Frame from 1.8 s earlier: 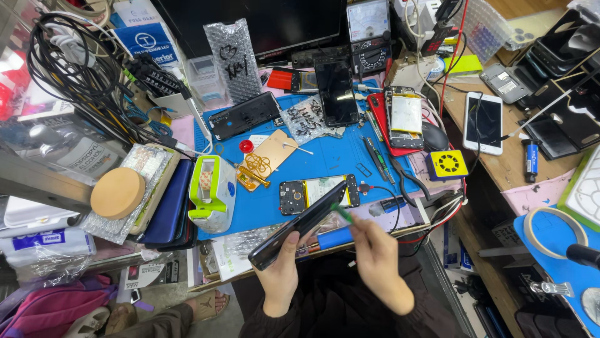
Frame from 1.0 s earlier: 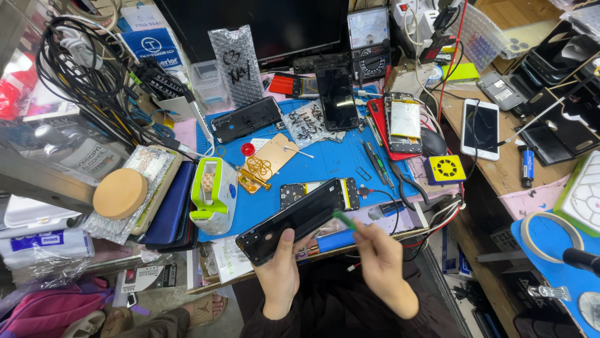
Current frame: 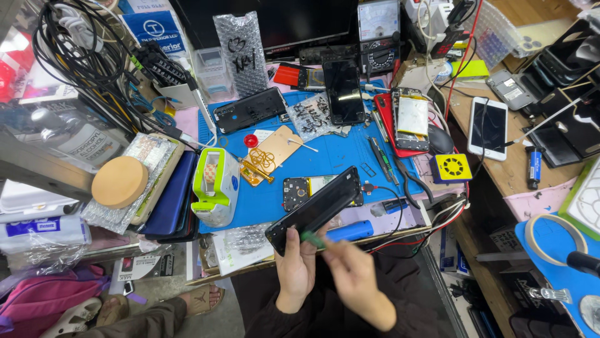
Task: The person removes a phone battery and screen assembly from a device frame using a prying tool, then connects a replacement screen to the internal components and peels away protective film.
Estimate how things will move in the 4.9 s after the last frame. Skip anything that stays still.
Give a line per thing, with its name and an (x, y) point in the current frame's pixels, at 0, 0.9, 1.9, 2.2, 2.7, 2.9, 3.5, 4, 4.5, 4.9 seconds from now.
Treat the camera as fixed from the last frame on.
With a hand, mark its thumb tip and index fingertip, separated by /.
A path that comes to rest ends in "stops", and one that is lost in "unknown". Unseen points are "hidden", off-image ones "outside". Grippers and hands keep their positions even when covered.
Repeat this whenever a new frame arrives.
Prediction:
black phone back cover: (314, 210) (316, 203) (272, 184) (264, 177) (272, 171) (278, 165) (308, 174) (308, 185) stops
green-handled brush: (320, 243) (312, 240) (388, 160) (358, 142) (348, 139) (349, 145) stops
left hand: (290, 230)/(292, 207) (267, 240)/(296, 206) (265, 201)/(251, 196) (253, 179)/(244, 167) (264, 170)/(259, 154) (272, 177)/(262, 153) (293, 189)/(298, 162) (298, 189)/(301, 162) (295, 189)/(297, 161) (297, 189)/(302, 162)
right hand: (331, 250)/(329, 237) (329, 253)/(325, 241) (386, 173)/(385, 159) (364, 151)/(361, 142) (339, 166)/(339, 163) (339, 163)/(340, 162) (340, 180)/(325, 169) (345, 187)/(328, 175) (342, 193)/(332, 184) (341, 180)/(334, 175)

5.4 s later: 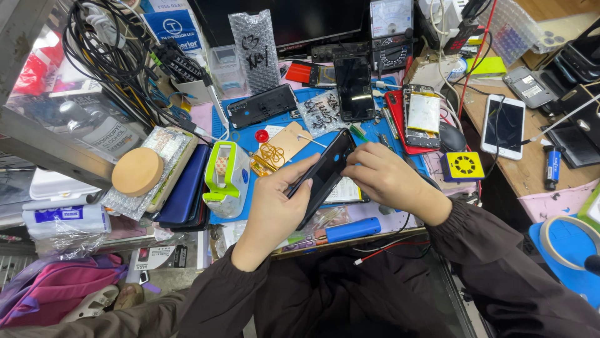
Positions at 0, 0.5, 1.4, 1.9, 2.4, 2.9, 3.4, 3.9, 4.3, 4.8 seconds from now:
black phone back cover: (322, 177) (321, 172) (295, 167) (307, 170) (314, 176) (314, 177) (313, 173) (290, 164) (281, 163) (289, 167)
left hand: (311, 181)/(318, 157) (309, 180)/(316, 157) (285, 174)/(285, 147) (294, 179)/(298, 152) (300, 185)/(308, 156) (300, 186)/(307, 156) (300, 183)/(306, 154) (278, 176)/(281, 148) (273, 174)/(267, 147) (281, 182)/(273, 156)
right hand: (355, 182)/(346, 173) (351, 174)/(344, 169) (358, 151)/(356, 148) (342, 170)/(338, 164) (340, 187)/(329, 179) (340, 192)/(330, 186) (353, 180)/(333, 181) (379, 173)/(364, 167) (357, 200)/(354, 183) (309, 206)/(310, 194)

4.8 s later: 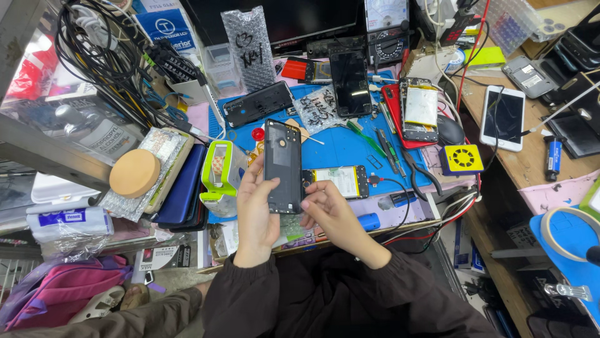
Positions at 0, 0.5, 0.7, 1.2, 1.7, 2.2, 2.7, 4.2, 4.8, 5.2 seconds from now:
black phone back cover: (283, 166) (278, 188) (272, 186) (259, 161) (257, 156) (268, 157) (279, 158) (290, 169) stops
black smartphone with exposed battery: (330, 182) (330, 182) (330, 182) (326, 182) (330, 178) (353, 153) (369, 162) (355, 165) (344, 161) (347, 160)
left hand: (275, 182)/(267, 155) (256, 192)/(271, 176) (253, 191)/(264, 176) (248, 168)/(253, 151) (245, 165)/(254, 143) (254, 163)/(264, 146) (261, 164)/(273, 147) (319, 172)/(321, 156) (330, 157)/(342, 149) (328, 156)/(346, 147)
right hand: (304, 205)/(305, 192) (303, 215)/(304, 203) (328, 209)/(328, 183) (347, 205)/(332, 171) (351, 203)/(348, 170) (376, 166)/(353, 153) (393, 159)/(357, 159) (377, 162)/(347, 160) (374, 158)/(369, 161) (370, 159)/(369, 159)

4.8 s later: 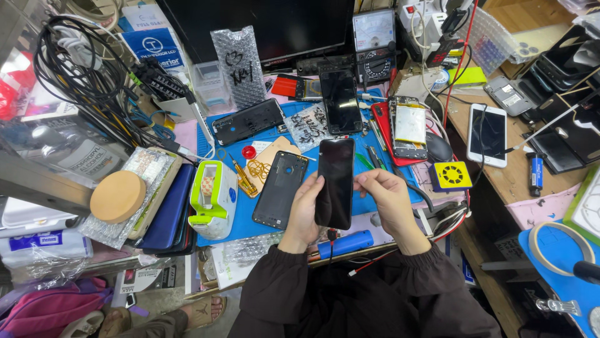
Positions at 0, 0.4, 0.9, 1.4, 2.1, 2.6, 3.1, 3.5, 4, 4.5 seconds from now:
right hand: (364, 178)/(359, 181) (360, 179)/(359, 179) (359, 180)/(358, 179) (357, 179)/(356, 179) (352, 197)/(347, 168) (340, 217)/(344, 163) (354, 219)/(343, 168) (348, 216)/(343, 167) (350, 212)/(341, 167) (341, 224)/(343, 164)

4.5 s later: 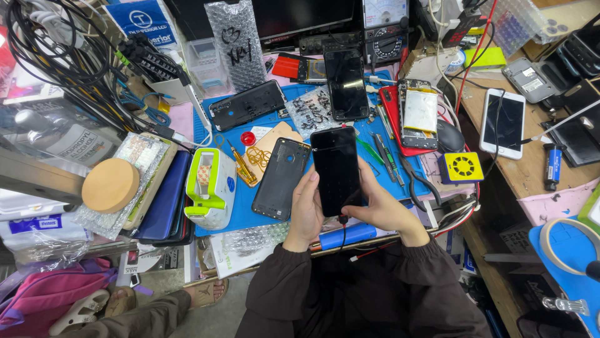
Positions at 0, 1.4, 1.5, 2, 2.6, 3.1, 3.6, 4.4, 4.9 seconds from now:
right hand: (344, 216)/(347, 153) (345, 217)/(350, 153) (347, 218)/(350, 154) (361, 212)/(349, 153) (349, 171)/(352, 141) (356, 160)/(357, 133) (351, 169)/(361, 130) (352, 151)/(356, 120) (353, 208)/(345, 161)

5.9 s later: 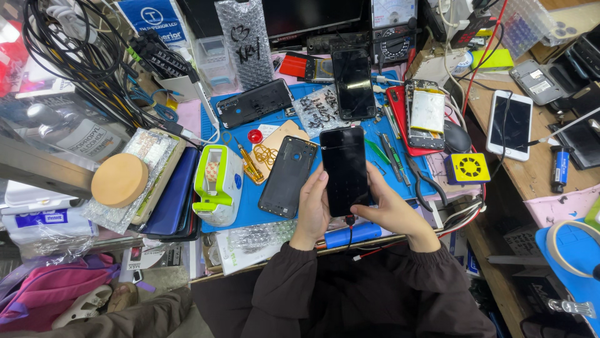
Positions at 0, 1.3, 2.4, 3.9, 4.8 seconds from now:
left hand: (324, 173)/(334, 152) (324, 175)/(336, 158) (327, 177)/(337, 157) (337, 197)/(336, 155) (344, 193)/(337, 153)
right hand: (354, 215)/(356, 158) (356, 177)/(361, 139) (353, 174)/(357, 137) (358, 190)/(354, 156) (352, 196)/(353, 153)

